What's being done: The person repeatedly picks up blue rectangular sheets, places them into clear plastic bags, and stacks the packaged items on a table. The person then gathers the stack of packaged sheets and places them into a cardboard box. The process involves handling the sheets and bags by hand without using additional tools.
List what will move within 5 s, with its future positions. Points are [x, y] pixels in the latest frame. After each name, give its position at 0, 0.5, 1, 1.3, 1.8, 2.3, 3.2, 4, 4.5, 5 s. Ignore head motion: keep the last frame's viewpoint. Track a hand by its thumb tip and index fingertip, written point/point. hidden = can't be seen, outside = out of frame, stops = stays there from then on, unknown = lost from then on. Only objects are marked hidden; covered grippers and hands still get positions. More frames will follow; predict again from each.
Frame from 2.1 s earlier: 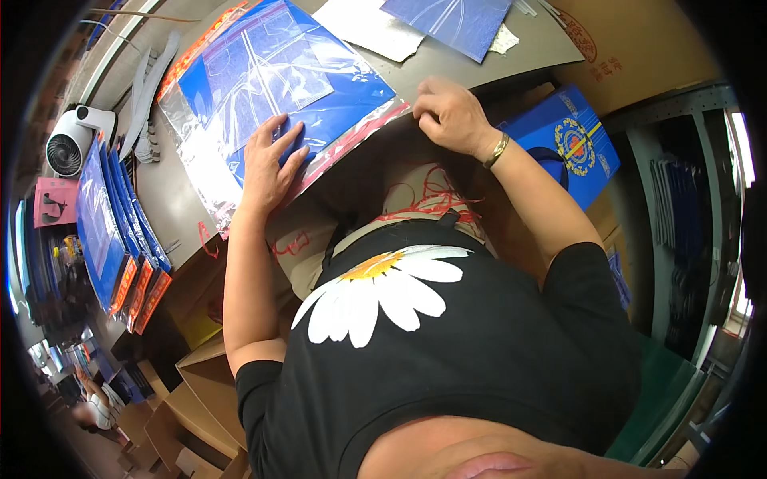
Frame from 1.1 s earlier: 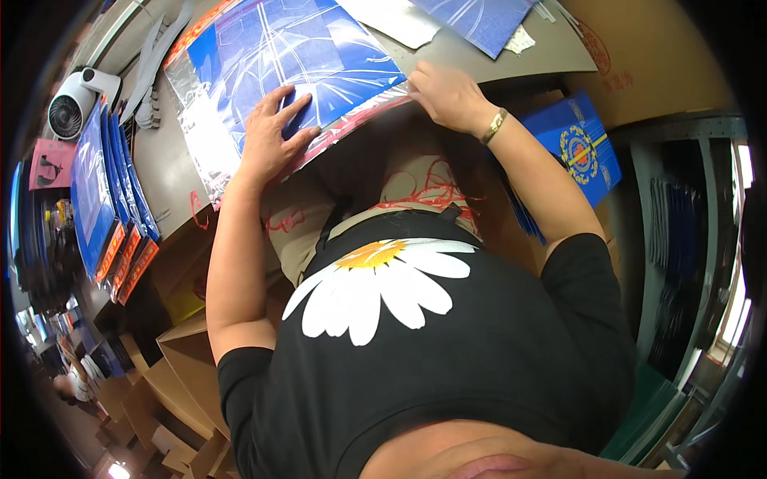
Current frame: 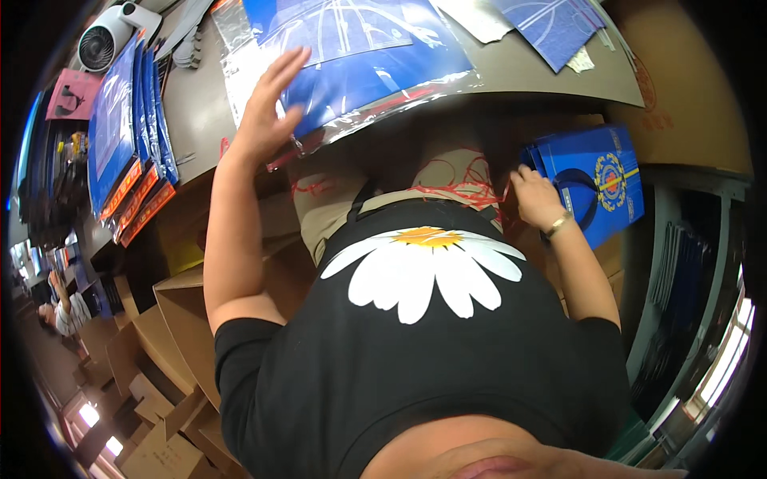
bagged blue sheet with jeans-print insert: [348, 54] [335, 40] [333, 28] [326, 31] [182, 55] [126, 134] [116, 123] [108, 140] stops
blue sheet with gold emblem: [596, 182] [596, 182] [596, 182] [596, 182] [596, 182] [596, 182] [605, 188] [581, 90] [694, 164] [433, 129]
clear plastic bag with orange header: hidden hidden hidden hidden [326, 47] [326, 47] [326, 47] [326, 47] [334, 38] [307, 12]
left hand: [302, 107]/[314, 55] [301, 134]/[301, 128] [238, 115]/[243, 110] [263, 130]/[240, 104] [152, 154]/[154, 148] [101, 184]/[112, 176] [200, 41]/[150, 30] [484, 104]/[489, 83] [340, 58]/[324, 52] [299, 48]/[304, 45]
right hand: [522, 196]/[519, 185] [514, 141]/[500, 133] [452, 55]/[440, 75] [438, 30]/[425, 32] [405, 93]/[384, 47] [498, 149]/[500, 141] [549, 216]/[563, 210] [687, 185]/[680, 149] [688, 92]/[662, 60] [465, 53]/[454, 64]

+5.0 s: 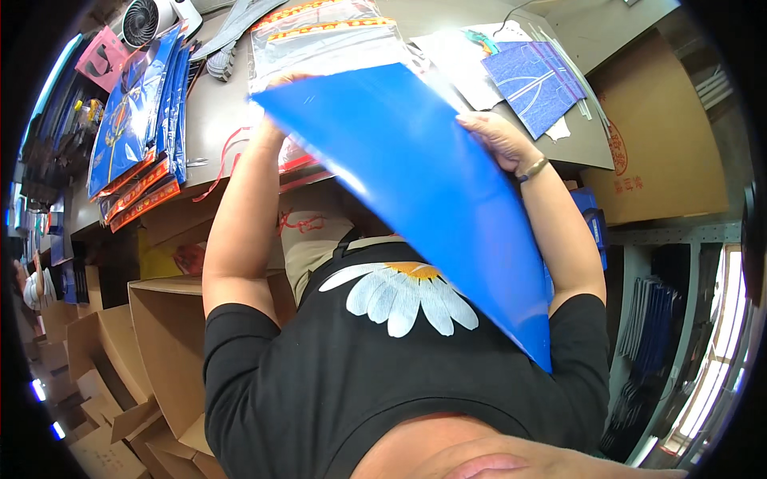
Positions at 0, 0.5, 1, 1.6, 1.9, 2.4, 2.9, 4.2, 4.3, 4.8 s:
blue sheet with gold emblem: [425, 180] [409, 209] [421, 187] [406, 207] [405, 213] [430, 181] [424, 156] [404, 109] [397, 104] [363, 91]
clear plastic bag with orange header: [336, 57] [327, 57] [326, 46] [335, 57] [336, 61] [331, 60] [321, 69] [311, 61] [308, 55] [308, 9]
left hand: [323, 89]/[327, 88] [334, 104]/[332, 80] [350, 101]/[348, 70] [334, 110]/[334, 99] [327, 110]/[331, 102] [304, 122]/[309, 110] [294, 122]/[299, 106] [295, 105]/[259, 90] [297, 97]/[264, 82] [250, 62]/[261, 53]
right hand: [461, 117]/[450, 126] [431, 125]/[424, 130] [441, 119]/[433, 127] [426, 130]/[424, 139] [425, 130]/[419, 136] [452, 107]/[454, 118] [365, 149]/[366, 101] [335, 121]/[325, 106] [315, 108]/[318, 98] [384, 6]/outside

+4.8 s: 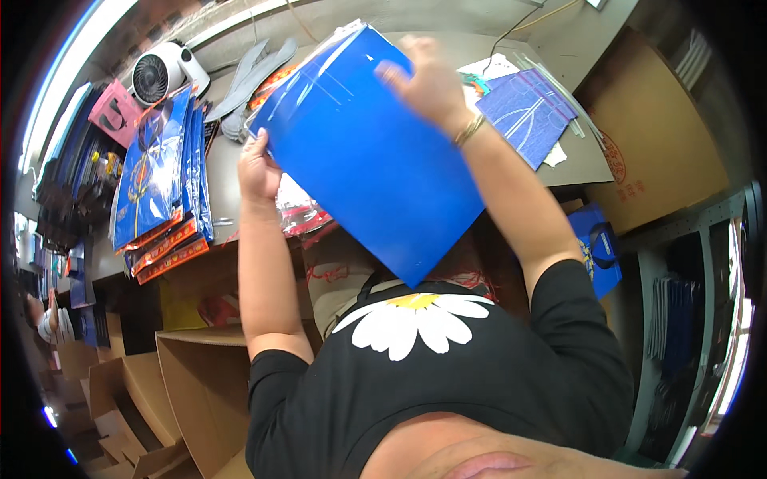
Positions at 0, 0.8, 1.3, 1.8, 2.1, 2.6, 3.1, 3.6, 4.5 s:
blue sheet with gold emblem: [372, 150] [383, 222] [398, 217] [390, 176] [400, 171] [412, 115] [423, 131] [405, 129] [405, 129]
clear plastic bag with orange header: [312, 74] [343, 114] [360, 118] [358, 150] [378, 184] [358, 127] [365, 141] [368, 123] [357, 127]
jeans-print paper sheet: [527, 116] [527, 116] [527, 116] [527, 116] [527, 116] [524, 107] [483, 160] [436, 222] [459, 210]
left hand: [265, 128]/[274, 119] [287, 163]/[294, 163] [303, 169]/[313, 170] [295, 203]/[313, 207] [338, 297]/[329, 278] [316, 194]/[306, 176] [362, 205]/[366, 177] [359, 169]/[357, 167] [369, 156]/[366, 158]
right hand: [380, 68]/[407, 42] [421, 129]/[426, 139] [424, 122]/[416, 125] [429, 173]/[417, 180] [473, 261]/[472, 267] [509, 149]/[510, 146] [534, 203]/[518, 202] [504, 245]/[486, 239] [517, 257]/[502, 250]

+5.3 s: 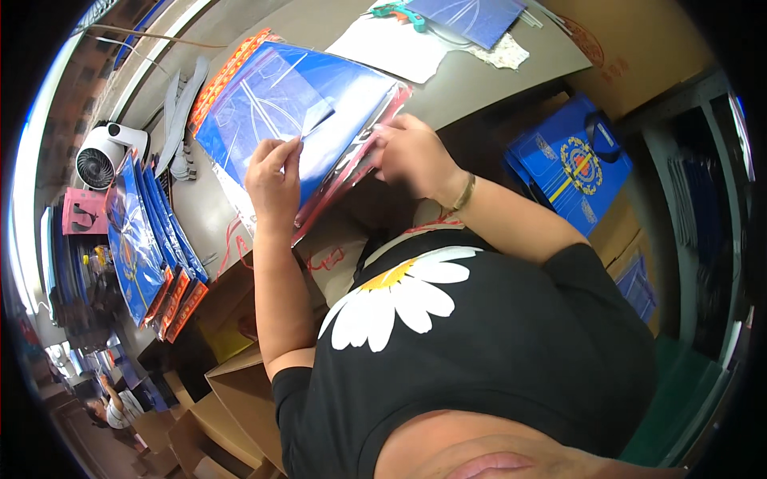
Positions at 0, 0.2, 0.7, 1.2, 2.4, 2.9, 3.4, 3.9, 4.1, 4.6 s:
blue sheet with gold emblem: [300, 120] [300, 120] [305, 131] [309, 125] [312, 151] [301, 144] [282, 147] [250, 139] [265, 112] [255, 197]
clear plastic bag with orange header: [297, 120] [294, 121] [304, 132] [308, 126] [316, 149] [304, 140] [288, 145] [252, 134] [264, 110] [254, 193]
jeans-print paper sheet: [270, 108] [270, 108] [284, 116] [286, 114] [289, 124] [279, 118] [265, 126] [228, 126] [229, 110] [250, 222]
left hand: [299, 147]/[298, 143] [310, 157]/[309, 147] [353, 180]/[341, 143] [355, 182]/[342, 145] [280, 214]/[289, 174] [290, 231]/[288, 218] [268, 231]/[267, 224] [264, 225]/[234, 210] [230, 213]/[174, 225] [181, 236]/[172, 210]
right hand: [378, 123]/[378, 130] [370, 136]/[371, 150] [420, 133]/[417, 134] [425, 122]/[425, 116] [509, 188]/[495, 176] [434, 139]/[423, 110] [393, 107]/[396, 109] [357, 73]/[346, 84] [394, 41]/[376, 20] [408, 28]/[391, 46]

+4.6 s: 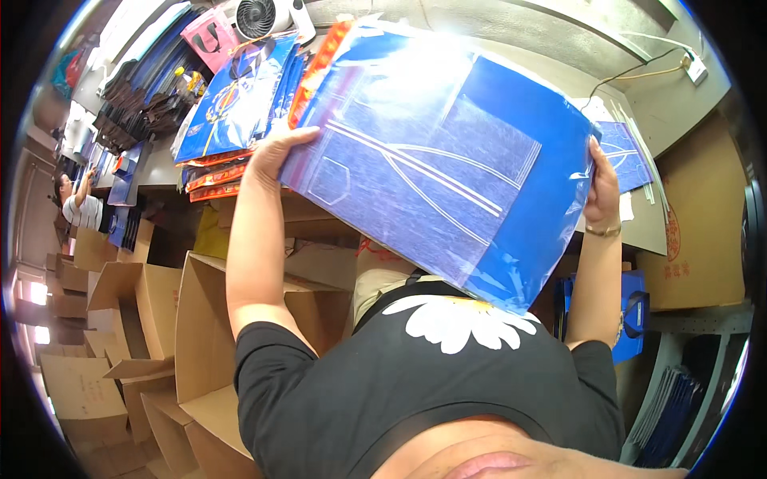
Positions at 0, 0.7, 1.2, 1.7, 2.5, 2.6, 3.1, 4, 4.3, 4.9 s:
blue sheet with gold emblem: [443, 162] [240, 103] [243, 87] [235, 96] stops
clear plastic bag with orange header: [437, 158] [240, 103] [243, 87] [235, 96] stops
jeans-print paper sheet: [413, 174] [241, 96] [248, 83] [238, 99] stops
blue sheet with gold emblem: [626, 314] [626, 314] [626, 314] [614, 326] [644, 273] [626, 249] [673, 269] [681, 333] [649, 285] [505, 284]
clear plastic bag with orange header: hidden [442, 139] [442, 139] [442, 139] [442, 139] [442, 139] [442, 139] [453, 146] [449, 142] [450, 120]
left hand: [317, 129]/[319, 104] [213, 130]/[212, 144] [242, 106]/[198, 88] [414, 116]/[403, 67] [561, 196]/[572, 186] [547, 191]/[556, 178] [434, 170]/[437, 143] [439, 170]/[441, 154] [452, 178]/[451, 166] [453, 168]/[451, 164]
right hand: [590, 146]/[574, 149] [526, 291]/[513, 287] [573, 288]/[599, 282] [572, 295]/[583, 290] [695, 372]/[705, 342] [698, 361]/[701, 320] [631, 209]/[627, 188] [700, 262]/[693, 248] [632, 216]/[621, 210] [529, 227]/[524, 220]

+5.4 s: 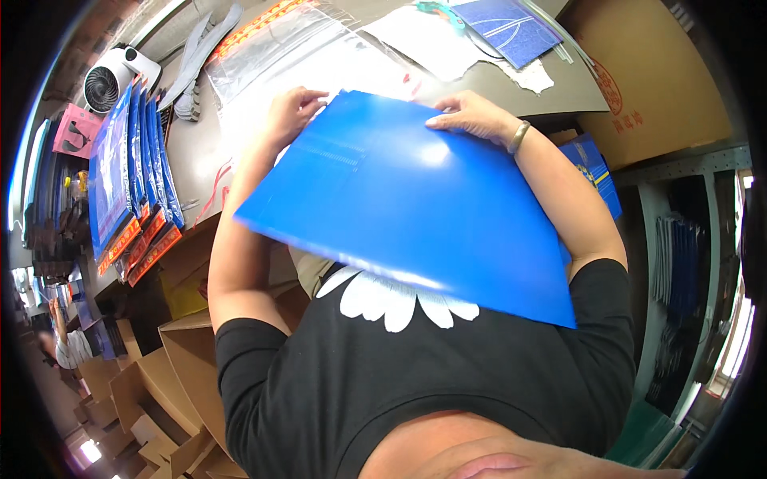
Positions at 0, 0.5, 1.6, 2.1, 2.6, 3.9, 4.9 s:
blue sheet with gold emblem: [413, 204] [414, 145] [376, 106] [393, 106] [347, 146] [355, 167] [343, 160]
clear plastic bag with orange header: [300, 66] [294, 70] [265, 70] [285, 71] [298, 32] [319, 75] [340, 147]
left hand: [319, 106]/[323, 95] [275, 138]/[280, 143] [274, 117]/[235, 99] [285, 107]/[285, 102] [240, 103]/[251, 96] [250, 152]/[262, 146] [297, 262]/[288, 228]
right hand: [434, 125]/[434, 116] [427, 95]/[432, 70] [291, 121]/[276, 106] [321, 163]/[314, 146] [388, 9]/[378, 20] [428, 108]/[437, 122] [473, 192]/[472, 201]

